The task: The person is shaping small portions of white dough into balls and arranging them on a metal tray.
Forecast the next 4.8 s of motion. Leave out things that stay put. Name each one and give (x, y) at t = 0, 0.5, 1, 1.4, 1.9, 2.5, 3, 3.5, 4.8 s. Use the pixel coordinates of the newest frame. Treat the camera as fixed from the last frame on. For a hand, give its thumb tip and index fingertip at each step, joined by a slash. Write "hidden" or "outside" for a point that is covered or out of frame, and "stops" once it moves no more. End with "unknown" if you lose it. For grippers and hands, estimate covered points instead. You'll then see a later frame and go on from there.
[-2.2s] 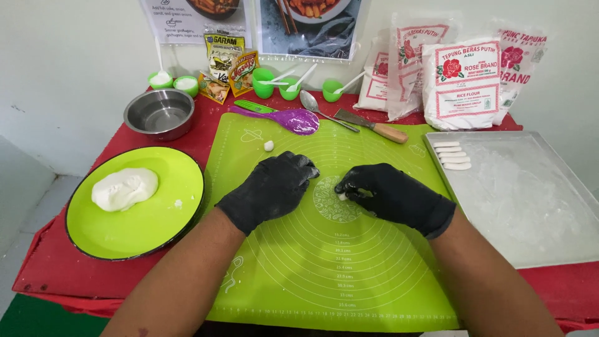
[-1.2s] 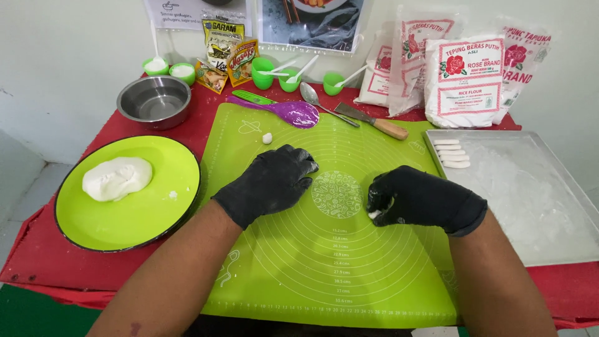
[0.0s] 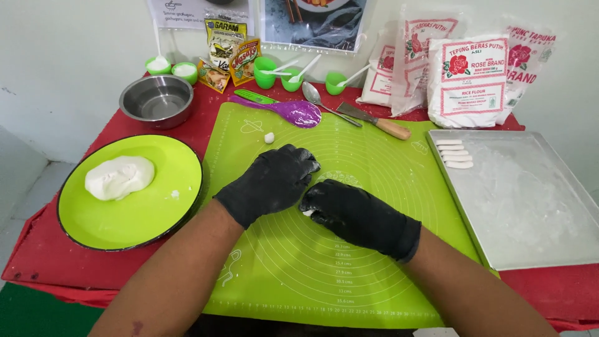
small piece of white dough: (308, 213) (322, 236) (331, 205) (319, 244) (327, 206) (342, 195) (333, 210) hidden (329, 205)
right hand: (308, 219)/(302, 205) (315, 244)/(317, 234) (322, 216)/(321, 201) (312, 255)/(307, 242) (318, 222)/(319, 203) (336, 204)/(342, 188) (326, 221)/(326, 207) (334, 209)/(326, 195) (325, 211)/(326, 202)

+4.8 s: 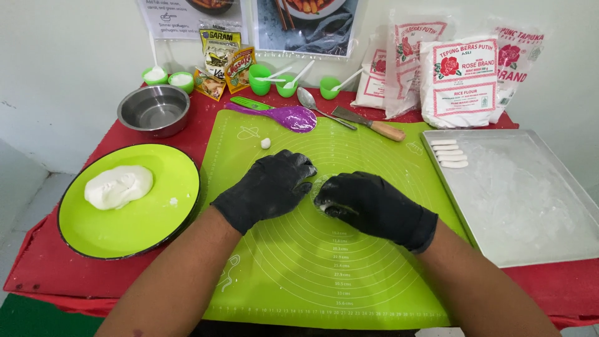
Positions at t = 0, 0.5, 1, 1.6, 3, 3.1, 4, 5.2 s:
small piece of white dough: (324, 207) (319, 213) (314, 216) (317, 217) (316, 214) (314, 214) (322, 207) (331, 196)
right hand: (320, 214)/(321, 204) (316, 222)/(312, 212) (314, 220)/(317, 215) (313, 221)/(317, 214) (315, 221)/(313, 213) (317, 218)/(312, 212) (319, 212)/(323, 202) (333, 202)/(334, 194)

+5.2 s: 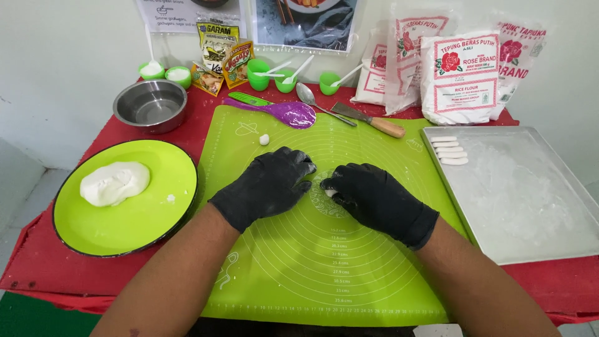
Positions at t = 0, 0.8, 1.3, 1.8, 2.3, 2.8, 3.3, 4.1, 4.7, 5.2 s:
left hand: (312, 182)/(310, 170) (312, 183)/(311, 172) (311, 183)/(309, 172) (320, 183)/(319, 177) (332, 185)/(324, 178) (330, 179)/(324, 175) (335, 180)/(326, 172) (328, 181)/(320, 171) (331, 171)/(328, 158) (326, 175)/(317, 168)
right hand: (333, 199)/(334, 191) (328, 198)/(320, 186) (325, 206)/(321, 194) (321, 193)/(317, 180) (325, 185)/(324, 173) (324, 183)/(322, 171) (325, 182)/(325, 171) (322, 186)/(321, 177) (322, 187)/(315, 173) (321, 185)/(315, 173)

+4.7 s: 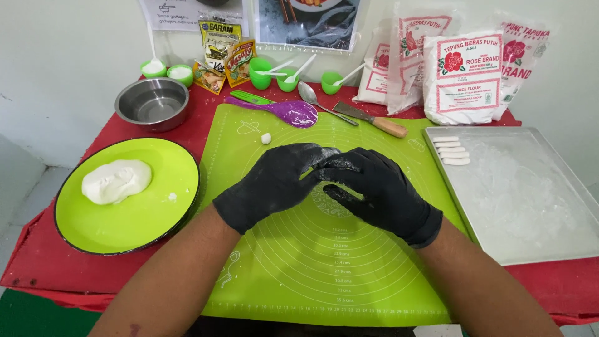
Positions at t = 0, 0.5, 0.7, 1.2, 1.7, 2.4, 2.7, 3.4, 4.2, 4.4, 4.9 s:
left hand: (334, 170)/(330, 157) (329, 175)/(319, 168) (328, 172)/(321, 166) (321, 170)/(324, 160) (328, 171)/(322, 164) (323, 174)/(324, 160) (321, 177)/(319, 165) (325, 178)/(311, 180) (322, 180)/(312, 178) (322, 183)/(313, 179) (316, 180)/(308, 177)
right hand: (324, 187)/(318, 173) (324, 184)/(318, 173) (327, 183)/(321, 171) (326, 181)/(323, 168) (326, 182)/(320, 167) (326, 183)/(320, 168) (324, 186)/(317, 172) (321, 190)/(317, 176) (323, 192)/(318, 177) (323, 194)/(316, 177) (319, 200)/(316, 181)

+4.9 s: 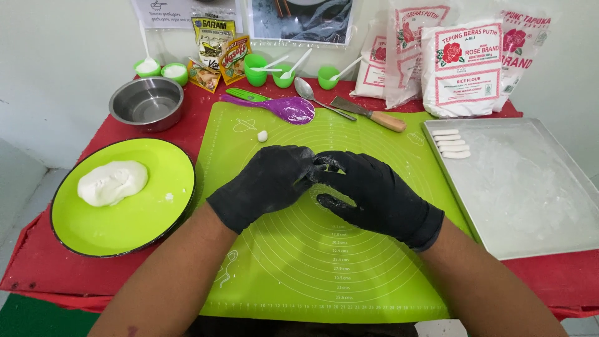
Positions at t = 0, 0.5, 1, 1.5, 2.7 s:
left hand: (313, 176)/(305, 174) (318, 190)/(310, 178) (321, 183)/(315, 173) (329, 178)/(327, 173) (329, 164)/(331, 155)
right hand: (314, 197)/(311, 178) (318, 200)/(315, 182) (317, 194)/(310, 171) (323, 180)/(322, 166) (330, 168)/(330, 154)

